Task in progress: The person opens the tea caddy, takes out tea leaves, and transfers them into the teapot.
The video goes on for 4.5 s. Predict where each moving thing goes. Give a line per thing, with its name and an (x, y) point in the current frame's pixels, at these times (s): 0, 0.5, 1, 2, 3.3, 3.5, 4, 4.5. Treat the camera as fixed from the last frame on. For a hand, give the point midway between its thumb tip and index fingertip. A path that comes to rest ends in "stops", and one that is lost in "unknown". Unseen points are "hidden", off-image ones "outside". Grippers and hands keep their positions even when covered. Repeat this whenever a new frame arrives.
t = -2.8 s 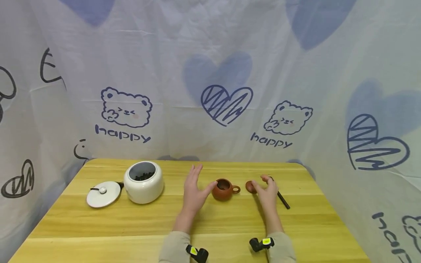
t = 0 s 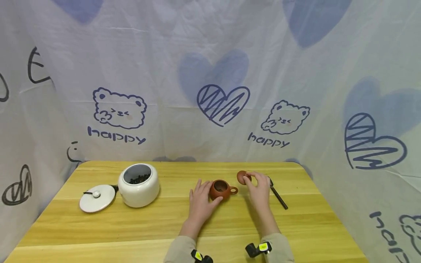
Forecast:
small reddish-brown clay teapot lid: (244, 178) (231, 177) (223, 182) (220, 185) stops
right hand: (242, 173) (229, 173) (221, 177) (219, 179) (225, 177) (231, 175) (246, 168) (255, 163)

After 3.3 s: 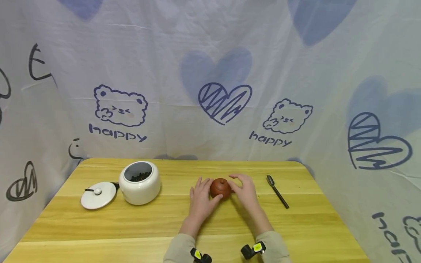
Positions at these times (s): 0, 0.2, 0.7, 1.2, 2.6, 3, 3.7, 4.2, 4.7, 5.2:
left hand: (216, 184) (216, 182) (214, 175) (210, 169) (124, 158) (104, 165) (96, 179) (97, 186) (100, 192) (103, 193)
right hand: (226, 176) (232, 174) (247, 167) (257, 163) (223, 170) (198, 181) (167, 181) (159, 179) (154, 178) (151, 174)

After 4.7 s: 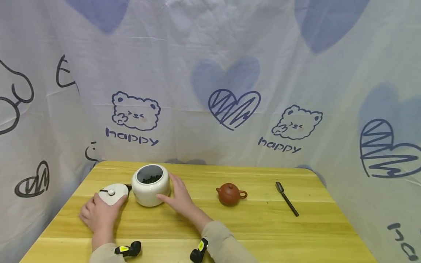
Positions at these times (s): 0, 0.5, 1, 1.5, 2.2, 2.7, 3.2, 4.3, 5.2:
white tea caddy lid with black tassel: (112, 195) (114, 193) (115, 191) (112, 190) (109, 183) (102, 178) (108, 173) (144, 170) (148, 169)
left hand: (114, 192) (117, 193) (116, 193) (114, 190) (110, 183) (108, 176) (113, 171) (148, 169) (153, 170)

